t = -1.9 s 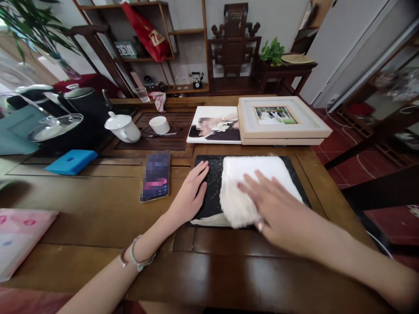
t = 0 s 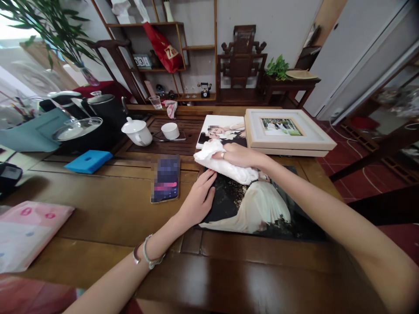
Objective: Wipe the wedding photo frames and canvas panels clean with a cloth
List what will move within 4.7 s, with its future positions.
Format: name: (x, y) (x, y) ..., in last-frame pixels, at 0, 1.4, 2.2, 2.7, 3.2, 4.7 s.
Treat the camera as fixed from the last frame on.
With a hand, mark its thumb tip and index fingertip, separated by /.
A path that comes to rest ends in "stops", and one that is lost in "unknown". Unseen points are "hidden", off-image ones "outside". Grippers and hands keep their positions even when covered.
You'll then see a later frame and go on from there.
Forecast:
white folded cloth: (228, 164) (252, 230) (259, 197) (256, 227) (297, 182) (257, 215)
right hand: (211, 155)/(220, 161) (262, 262)/(234, 225) (266, 219)/(245, 191) (271, 258)/(239, 226) (291, 198)/(281, 176) (251, 246)/(238, 217)

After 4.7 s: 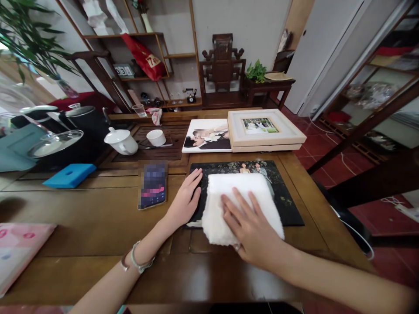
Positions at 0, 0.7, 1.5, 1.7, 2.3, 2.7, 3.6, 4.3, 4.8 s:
white folded cloth: (240, 208) (239, 172) (247, 176) (216, 167) (233, 222) (234, 167) (243, 183) (260, 191) (264, 170)
right hand: (235, 238)/(222, 212) (231, 189)/(223, 172) (238, 179)/(237, 179) (206, 159)/(210, 166) (236, 258)/(215, 232) (226, 178)/(221, 164) (240, 205)/(226, 186) (263, 217)/(243, 198) (261, 184)/(247, 167)

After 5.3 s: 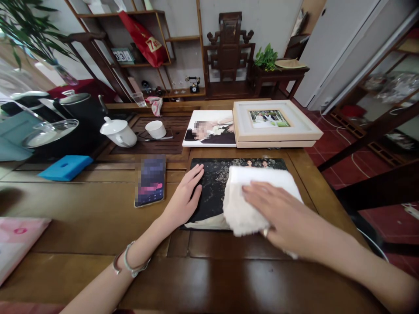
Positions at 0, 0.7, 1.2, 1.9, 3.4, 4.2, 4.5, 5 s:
white folded cloth: (260, 199) (283, 200) (278, 230) (272, 217) (285, 237) (254, 214) (263, 169) (249, 188)
right hand: (267, 222)/(242, 198) (288, 210)/(266, 202) (300, 248)/(259, 235) (295, 238)/(269, 234) (309, 262)/(266, 242) (262, 235)/(239, 220) (258, 188)/(246, 176) (253, 210)/(234, 194)

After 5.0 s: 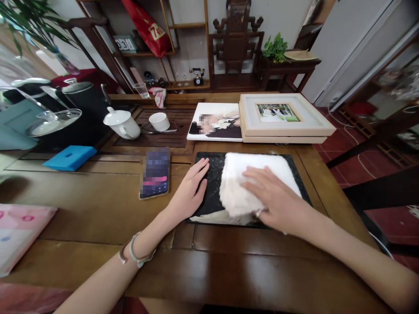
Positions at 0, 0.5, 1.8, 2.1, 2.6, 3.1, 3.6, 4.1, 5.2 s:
white folded cloth: (257, 184) (241, 221) (242, 184) (245, 174) (275, 162) (260, 184) (260, 228) (311, 203) (243, 202)
right hand: (260, 206)/(241, 189) (224, 258)/(221, 230) (242, 206)/(223, 182) (241, 200)/(223, 173) (263, 176)/(253, 156) (264, 207)/(241, 178) (258, 257)/(235, 211) (307, 229)/(295, 192) (252, 229)/(219, 197)

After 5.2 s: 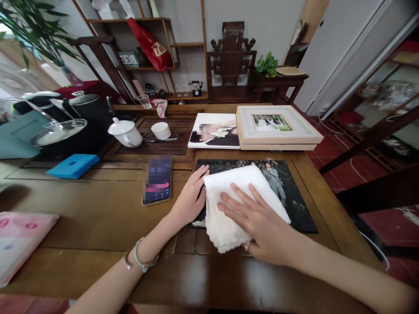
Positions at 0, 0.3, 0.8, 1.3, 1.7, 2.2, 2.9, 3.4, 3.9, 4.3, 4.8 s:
white folded cloth: (242, 205) (274, 169) (244, 215) (263, 190) (244, 210) (231, 237) (217, 163) (244, 215) (236, 225) (233, 170) (245, 227)
right hand: (251, 230)/(219, 201) (268, 184)/(256, 165) (249, 243)/(220, 209) (253, 213)/(240, 184) (234, 241)/(223, 204) (213, 259)/(209, 223) (204, 156)/(215, 165) (231, 243)/(222, 206) (214, 244)/(212, 214) (229, 187)/(222, 169) (246, 255)/(223, 223)

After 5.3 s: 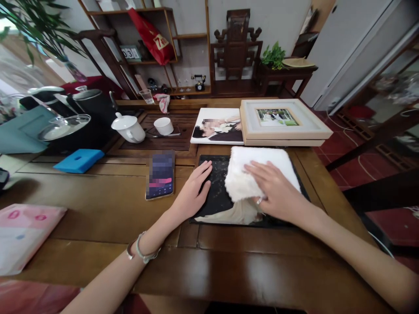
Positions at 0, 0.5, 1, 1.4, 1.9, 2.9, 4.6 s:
white folded cloth: (261, 174) (280, 167) (252, 202) (296, 183) (264, 190) (289, 200) (218, 156)
right hand: (253, 195)/(242, 175) (271, 177)/(264, 163) (257, 225)/(234, 200) (295, 198)/(276, 182) (268, 215)/(246, 198) (290, 223)/(267, 204) (206, 151)/(209, 152)

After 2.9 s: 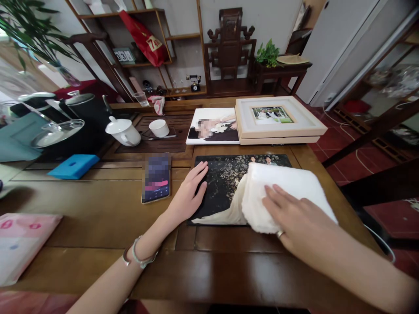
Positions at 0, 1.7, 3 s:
white folded cloth: (285, 198) (213, 156) (247, 176)
right hand: (286, 221)/(263, 203) (201, 151)/(203, 153) (243, 199)/(230, 180)

